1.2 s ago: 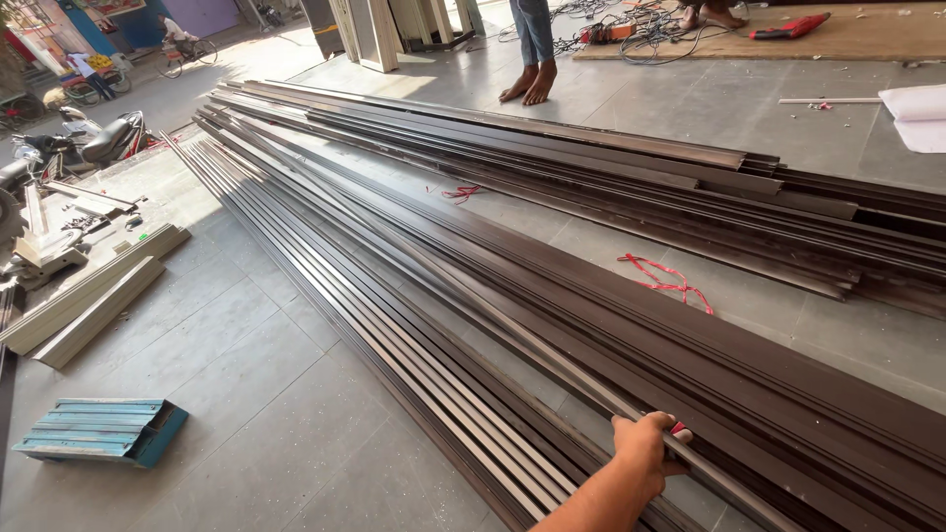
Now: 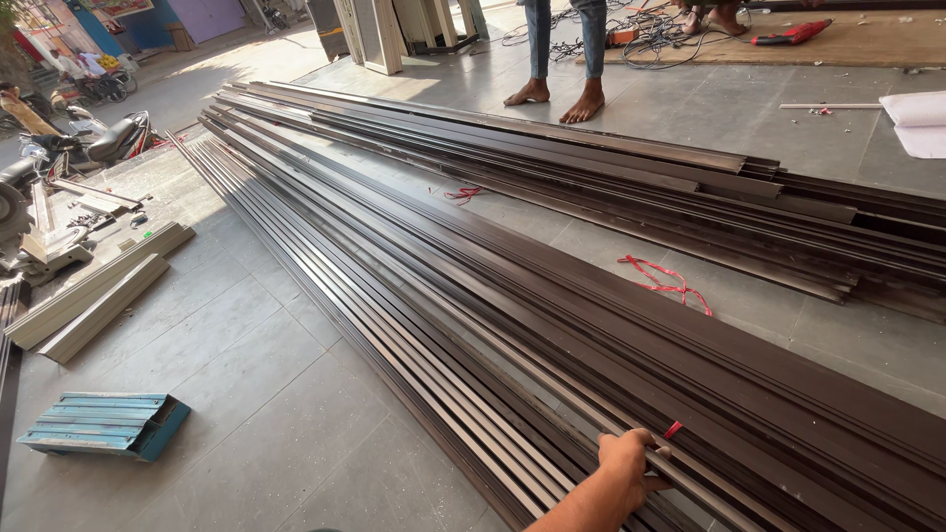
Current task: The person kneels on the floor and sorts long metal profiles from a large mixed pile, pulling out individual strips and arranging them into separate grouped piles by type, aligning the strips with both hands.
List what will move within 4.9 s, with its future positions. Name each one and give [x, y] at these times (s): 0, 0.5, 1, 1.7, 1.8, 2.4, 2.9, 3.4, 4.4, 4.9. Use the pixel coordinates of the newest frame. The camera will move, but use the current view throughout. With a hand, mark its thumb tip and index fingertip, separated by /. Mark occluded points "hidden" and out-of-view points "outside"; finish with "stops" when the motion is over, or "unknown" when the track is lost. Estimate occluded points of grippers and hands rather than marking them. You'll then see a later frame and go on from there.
long thin brown metal strip: [495, 347] [497, 348] [471, 356] outside outside outside outside outside [540, 403] [547, 404]
left hand: [648, 440]/[620, 438] [653, 438]/[635, 436] [636, 434]/[608, 458] outside/[676, 504] [682, 529]/[673, 502] outside outside outside outside outside

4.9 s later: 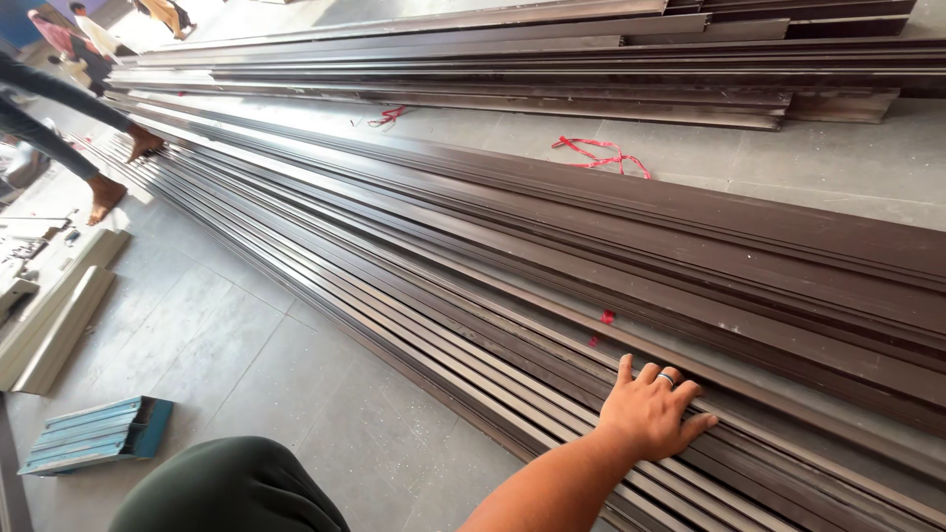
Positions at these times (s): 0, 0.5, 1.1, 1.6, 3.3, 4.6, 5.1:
long thin brown metal strip: [480, 304] [504, 315] [566, 349] [565, 346] [565, 346] [484, 273] [502, 230]
long thin grey-brown metal strip: [488, 285] [488, 285] [488, 285] [565, 310] [429, 214] [517, 226] [517, 226]
bunch of narrow brown and silver metal strips: [436, 332] [436, 332] [436, 332] [436, 332] [436, 332] [457, 314] [477, 271]
stack of wide brown metal profiles: [525, 226] [525, 226] [525, 226] [525, 226] [471, 169] [547, 176] [547, 176]
left hand: [713, 421]/[694, 388] [711, 429]/[687, 396] [717, 433]/[700, 402] [709, 417]/[696, 367] [601, 264]/[522, 229] [506, 418]/[554, 362] [539, 357]/[579, 296]

